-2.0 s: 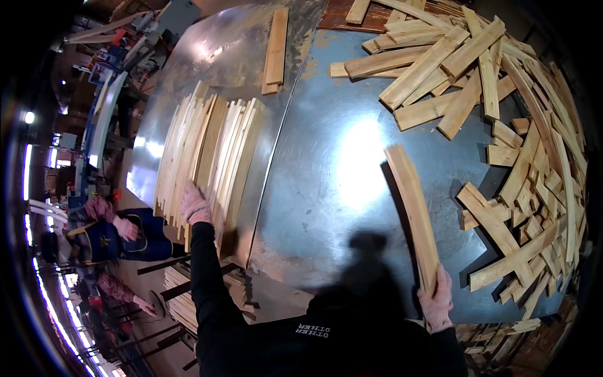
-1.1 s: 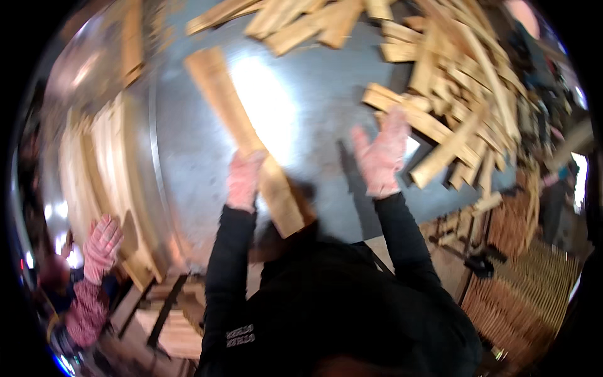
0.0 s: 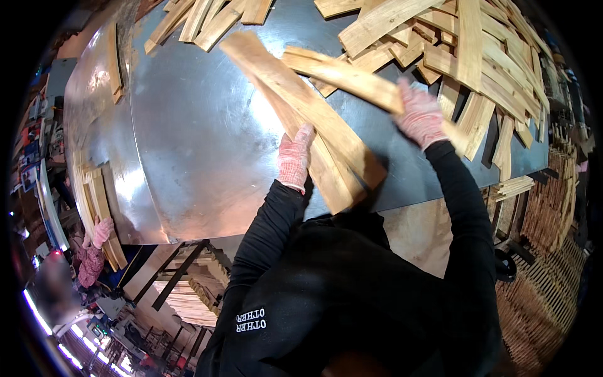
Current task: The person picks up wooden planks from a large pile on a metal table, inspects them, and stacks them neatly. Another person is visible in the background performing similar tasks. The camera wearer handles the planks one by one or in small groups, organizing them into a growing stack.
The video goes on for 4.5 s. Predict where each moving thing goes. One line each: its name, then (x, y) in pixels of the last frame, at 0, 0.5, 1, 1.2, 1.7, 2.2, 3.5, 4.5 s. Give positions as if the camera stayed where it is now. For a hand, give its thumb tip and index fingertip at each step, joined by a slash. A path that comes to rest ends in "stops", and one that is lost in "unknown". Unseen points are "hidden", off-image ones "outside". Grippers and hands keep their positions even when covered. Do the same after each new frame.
tan wooden plank: (306, 137) (286, 121) (170, 149) (171, 143) (134, 169) (140, 196) stops
pale wooden plank: (297, 137) (277, 120) (164, 150) (165, 145) (128, 171) (135, 199) stops
tan wooden plank: (309, 106) (291, 107) (179, 149) (178, 143) (139, 168) (145, 194) stops
knotty cracked wooden plank: (372, 89) (293, 93) (320, 100) (320, 100) (315, 105) (237, 115) hidden hidden
long wooden plank: hidden hidden (366, 0) (366, 0) (366, 0) outside (502, 215) hidden
left hand: (306, 123)/(304, 125) (289, 120)/(287, 115) (189, 192)/(166, 184) (184, 195)/(160, 189) (152, 203)/(133, 200) (234, 174)/(232, 174) (411, 63)/(429, 34) (391, 99)/(376, 80)
right hand: (390, 119)/(398, 83) (308, 130)/(324, 106) (331, 163)/(341, 134) (328, 160)/(339, 133) (351, 141)/(358, 103) (390, 12)/outside (507, 211)/(504, 215) (515, 192)/(519, 189)

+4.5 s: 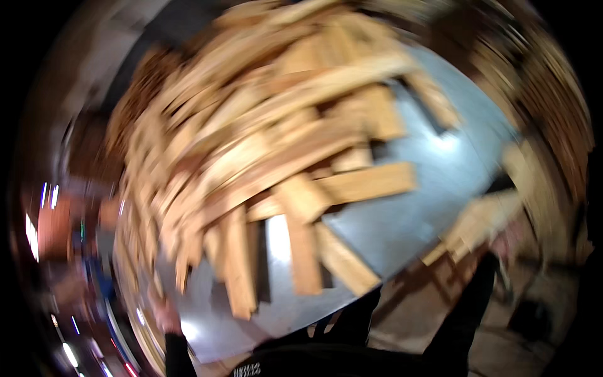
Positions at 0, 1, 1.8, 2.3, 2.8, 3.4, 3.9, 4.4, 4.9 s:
knotty cracked wooden plank: hidden (180, 313) (180, 313) (180, 313) (186, 312) (182, 322) (182, 321) (167, 330) (167, 330)
light wooden plank: hidden (181, 265) (183, 283) (178, 306) (191, 319) (182, 324) (186, 321) (170, 329) (170, 329)
pair of wooden planks: hidden (183, 236) (202, 255) (195, 200) (188, 253) (184, 314) (184, 314) (175, 305) (180, 301)
left hand: (175, 296)/(164, 291) (192, 291)/(203, 285) (198, 312)/(207, 303) (202, 342)/(195, 337) (199, 346)/(190, 344) (188, 351)/(193, 350) (200, 358)/(194, 357) (199, 335)/(192, 330) (206, 331)/(195, 328)
right hand: (501, 214)/(508, 201) (178, 300)/(173, 278) (178, 281)/(177, 249) (207, 241)/(179, 216) (181, 268)/(156, 261) (170, 317)/(164, 318) (183, 283)/(165, 269) (171, 298)/(186, 295) (173, 203)/(167, 182)

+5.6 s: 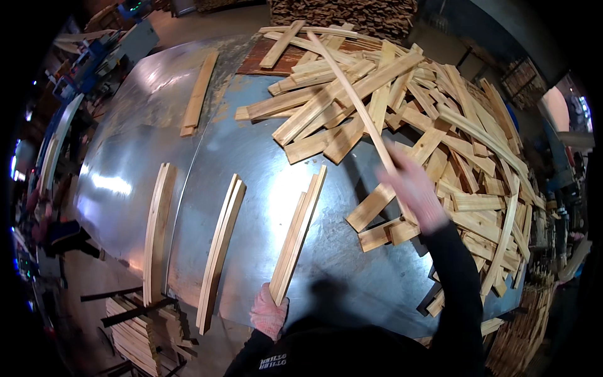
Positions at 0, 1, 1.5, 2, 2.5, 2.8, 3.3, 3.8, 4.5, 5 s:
pair of wooden planks: (290, 243) (289, 241) (299, 240) (291, 239) (303, 248) (291, 234) (245, 230) (248, 235) (185, 231) (166, 230)
light wooden plank: (301, 234) (294, 236) (307, 235) (301, 233) (315, 244) (303, 228) (255, 229) (263, 227) (193, 230) (173, 232)
reddish wooden plank: (367, 123) (307, 233) (316, 233) (307, 235) (317, 246) (306, 230) (258, 232) (265, 235) (196, 234) (177, 233)
streaked wooden plank: hidden (411, 123) (339, 227) (312, 246) (317, 248) (309, 249) (260, 236) (266, 248) (200, 238) (181, 235)
left hand: (286, 299)/(269, 284) (302, 300)/(275, 280) (315, 299)/(285, 277) (304, 299)/(273, 275) (285, 291)/(297, 284) (298, 288)/(273, 275) (248, 300)/(219, 278) (239, 296)/(226, 282) (166, 290)/(164, 277) (132, 258)/(132, 254)
right hand: (385, 171)/(389, 146) (375, 168)/(401, 164) (334, 264)/(343, 256) (320, 265)/(315, 262) (303, 268)/(311, 249) (295, 264)/(307, 245) (265, 187)/(278, 168) (271, 181)/(279, 164) (188, 275)/(190, 270) (269, 189)/(269, 163)

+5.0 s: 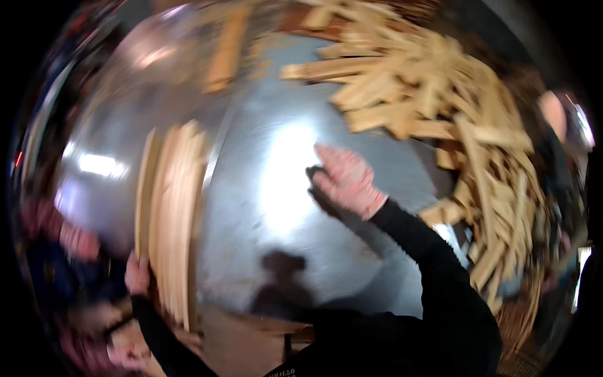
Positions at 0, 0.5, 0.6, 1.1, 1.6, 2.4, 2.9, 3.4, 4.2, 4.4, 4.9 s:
tan wooden plank: hidden (427, 177) (400, 190) (415, 224) (423, 230) (391, 221) (410, 242) (398, 247) (359, 243) (344, 240) (351, 269)
knotty wooden plank: hidden hidden hidden (436, 229) (434, 217) (392, 235) (409, 242) (397, 247) (356, 247) (341, 245) (361, 275)
pale wooden plank: hidden hidden hidden hidden hidden (392, 254) (409, 257) (397, 249) (362, 249) (348, 247) (367, 274)
bark-streaked wooden plank: hidden hidden hidden hidden hidden (489, 168) (431, 249) (445, 232) stops
wooden plank with dark knot: hidden hidden hidden hidden hidden hidden hidden (522, 179) (522, 179) (486, 182) (447, 235)
narrow wooden plank: hidden hidden hidden hidden hidden hidden hidden (511, 227) (529, 229) (529, 229) (519, 234)
left hand: (135, 264)/(133, 257) (374, 244)/(370, 232) (400, 247)/(399, 240) (426, 244)/(430, 242) (450, 236)/(443, 232) (405, 256)/(394, 248) (421, 261)/(411, 255) (413, 258)/(396, 258) (379, 286)/(347, 275) (351, 295)/(323, 279) (466, 269)/(462, 260)
right hand: (336, 167)/(340, 136) (432, 175)/(433, 170) (440, 152)/(448, 130) (444, 236)/(446, 230) (487, 203)/(508, 214) (475, 190)/(479, 168) (449, 264)/(448, 250) (502, 227)/(514, 212) (444, 223)/(448, 208) (494, 212)/(513, 196) (492, 229)/(505, 223)

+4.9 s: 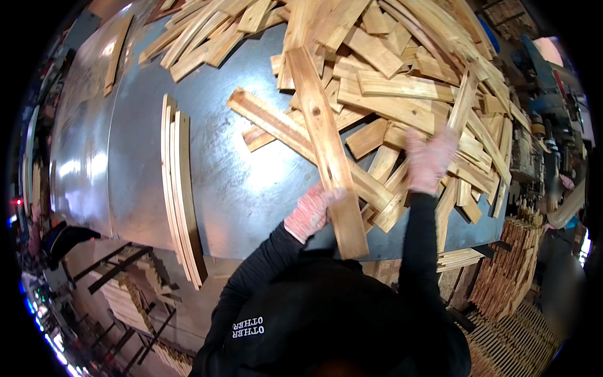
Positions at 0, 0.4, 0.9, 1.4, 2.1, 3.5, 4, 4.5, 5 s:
tan wooden plank: (171, 193) (171, 193) (164, 194) (163, 178) (178, 207) hidden hidden hidden hidden
knotty wooden plank: (180, 198) (180, 198) (171, 195) (171, 183) (186, 207) hidden hidden hidden hidden
pale wooden plank: (188, 198) (188, 198) (176, 193) (179, 183) (196, 207) hidden hidden hidden hidden
wooden plank with dark knot: (325, 151) (261, 157) (188, 184) (185, 182) hidden hidden hidden hidden hidden
narrow wooden plank: (450, 146) (410, 150) (227, 182) hidden hidden hidden hidden hidden hidden
knotty wooden plank: hidden hidden hidden (403, 110) (318, 150) (156, 194) (185, 172) (178, 176) (154, 186)
reddish wooden plank: hidden hidden hidden hidden hidden (158, 218) (142, 57) hidden hidden
pale wooden plank: hidden hidden hidden hidden hidden hidden (377, 114) (424, 140) (303, 142)
left hand: (335, 195)/(337, 183) (266, 198)/(255, 184) (204, 234)/(176, 224) (191, 250)/(160, 231) (343, 153)/(339, 135) (146, 220)/(164, 206) (201, 218)/(161, 197) (179, 224)/(144, 212) (159, 219)/(125, 206)
right hand: (407, 140)/(435, 132) (405, 183)/(423, 161) (239, 193)/(242, 176) (372, 136)/(388, 99) (344, 134)/(341, 95) (210, 227)/(213, 219) (167, 115)/(154, 95) (403, 147)/(438, 150) (290, 193)/(284, 179)

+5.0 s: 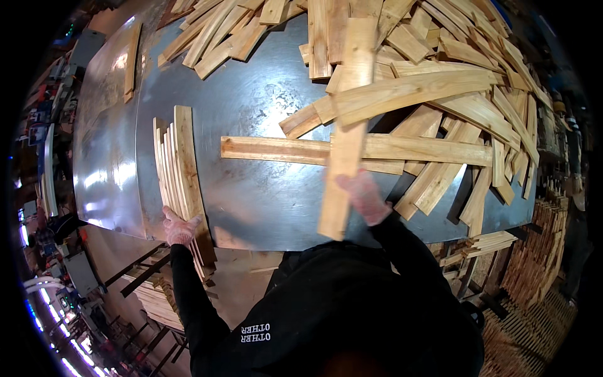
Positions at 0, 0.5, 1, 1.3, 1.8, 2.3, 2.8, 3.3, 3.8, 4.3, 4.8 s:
pale wooden plank: (349, 127) (249, 167) (201, 186) (201, 186) (201, 186) (201, 186) (201, 186) (201, 186) (201, 186) hidden hidden
broad wooden plank: hidden (415, 152) (262, 106) (188, 59) outside hidden hidden hidden hidden hidden hidden
knotty wooden plank: hidden hidden hidden (420, 34) (366, 31) (294, 111) (303, 150) (268, 167) (216, 182) (190, 190) (194, 200)
red-striped wooden plank: hidden hidden hidden hidden hidden (372, 10) (322, 136) (282, 154) (229, 185) (197, 188) (204, 199)
light wooden plank: hidden hidden hidden hidden hidden hidden (325, 99) (296, 107) (236, 183) (204, 186) (213, 203)
broad tan wooden plank: (415, 149) (415, 149) (415, 149) (415, 149) (415, 149) (415, 149) (415, 149) (415, 149) (415, 149) (354, 117) (323, 99)
left hand: (198, 216)/(162, 206) (257, 209)/(252, 200) (267, 211)/(254, 197) (215, 119)/(207, 119) (333, 81)/(343, 77) (278, 121)/(316, 110) (312, 130)/(311, 128) (287, 156)/(288, 148) (243, 204)/(235, 203) (219, 233)/(195, 220) (341, 176)/(341, 163)
right hand: (339, 179)/(331, 166) (426, 161)/(424, 126) (273, 129)/(264, 115) (367, 34)/outside (360, 31)/(372, 24) (432, 33)/(422, 8) (331, 119)/(332, 115) (296, 127)/(315, 127) (229, 191)/(247, 177) (321, 140)/(303, 105) (416, 108)/(440, 87)

